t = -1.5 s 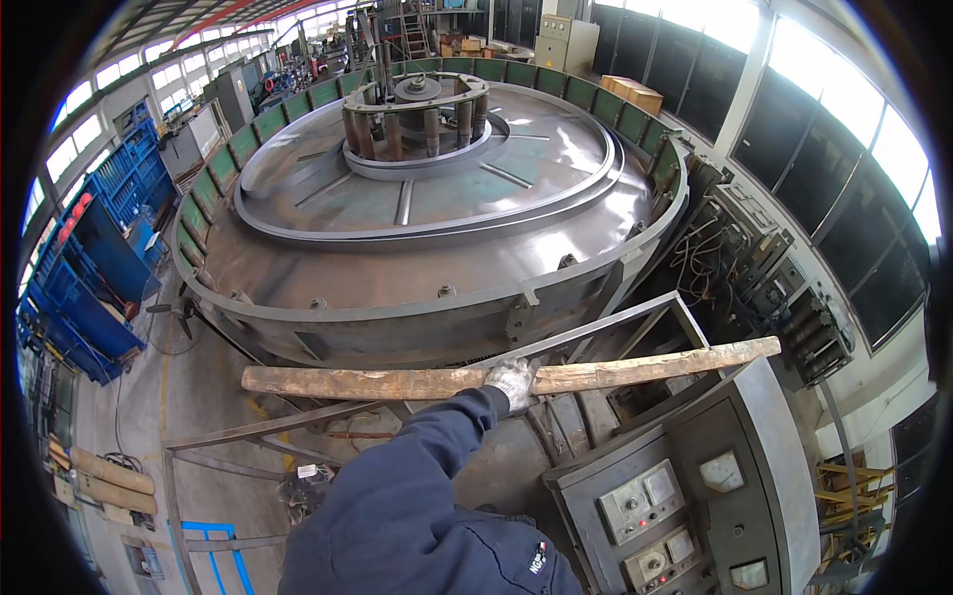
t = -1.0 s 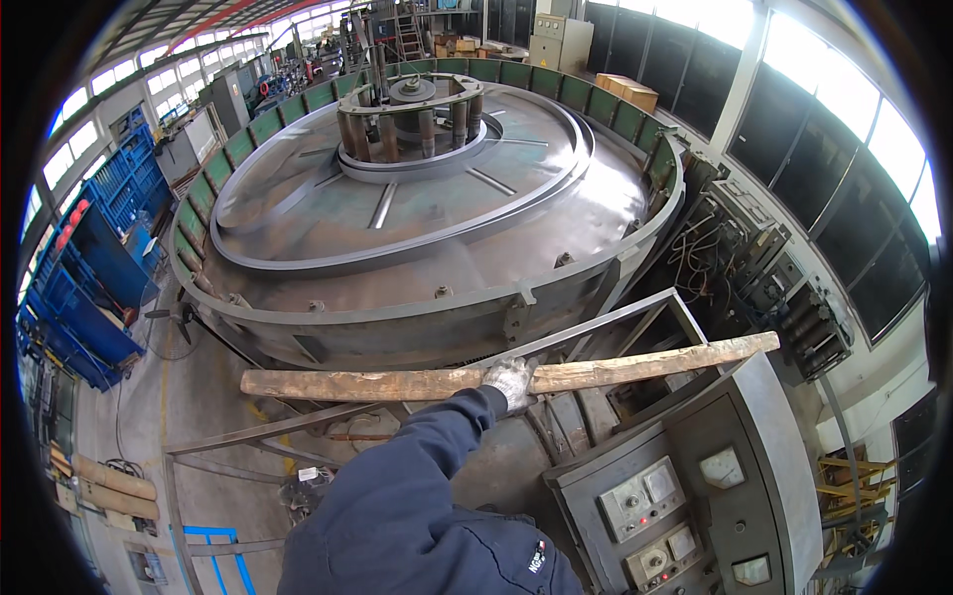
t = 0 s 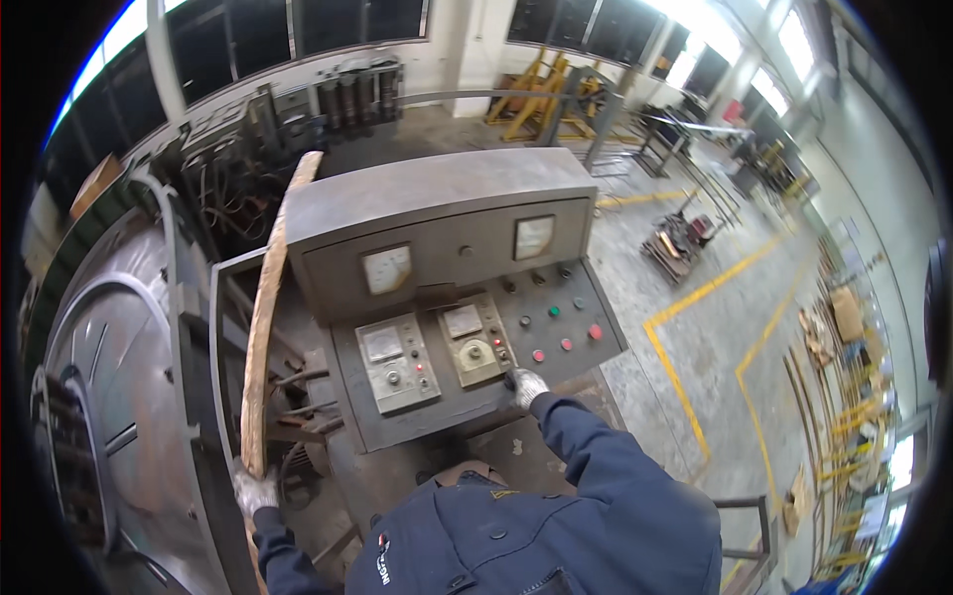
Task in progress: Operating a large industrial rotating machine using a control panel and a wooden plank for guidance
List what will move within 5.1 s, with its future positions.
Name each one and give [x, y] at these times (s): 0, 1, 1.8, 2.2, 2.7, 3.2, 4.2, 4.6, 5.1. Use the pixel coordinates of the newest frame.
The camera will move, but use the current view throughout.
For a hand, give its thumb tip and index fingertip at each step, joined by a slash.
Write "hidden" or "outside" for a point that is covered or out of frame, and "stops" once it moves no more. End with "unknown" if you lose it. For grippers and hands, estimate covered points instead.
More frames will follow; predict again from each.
long wooden plank: [255, 464] [240, 472] [245, 475] [246, 472] [244, 470] [245, 483] [255, 468] stops

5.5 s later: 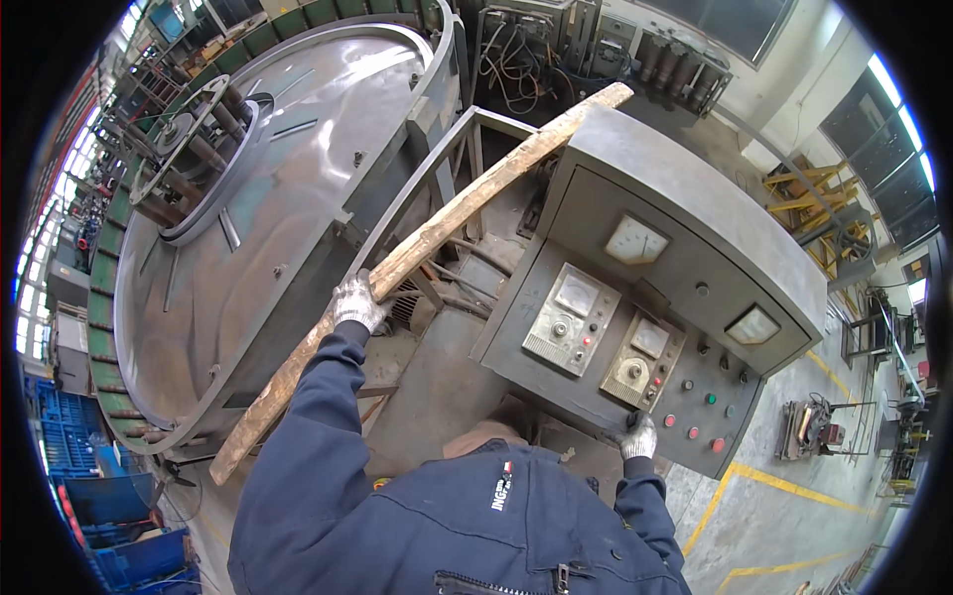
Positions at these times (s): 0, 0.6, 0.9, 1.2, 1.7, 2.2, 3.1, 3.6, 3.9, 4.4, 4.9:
right hand: [608, 434]/[632, 424] [583, 380]/[595, 374] [563, 346]/[575, 327] [560, 335]/[571, 313] stops

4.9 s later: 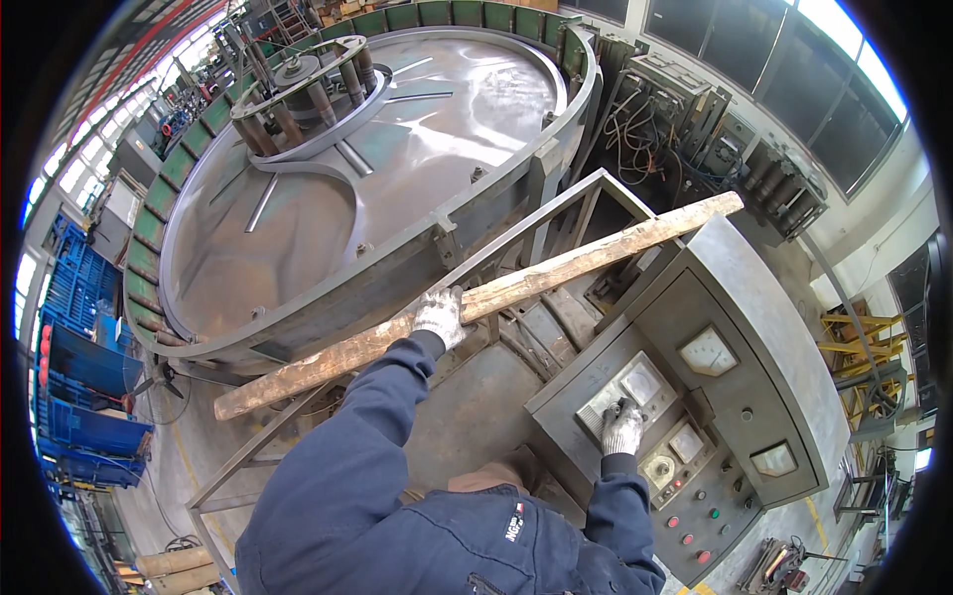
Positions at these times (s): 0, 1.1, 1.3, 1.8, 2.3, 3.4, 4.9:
right hand: [609, 410]/[623, 402] [591, 486]/[607, 487] [589, 490]/[607, 486] [593, 490]/[610, 487] [591, 490]/[610, 487] [588, 490]/[606, 487] [597, 486]/[613, 486]

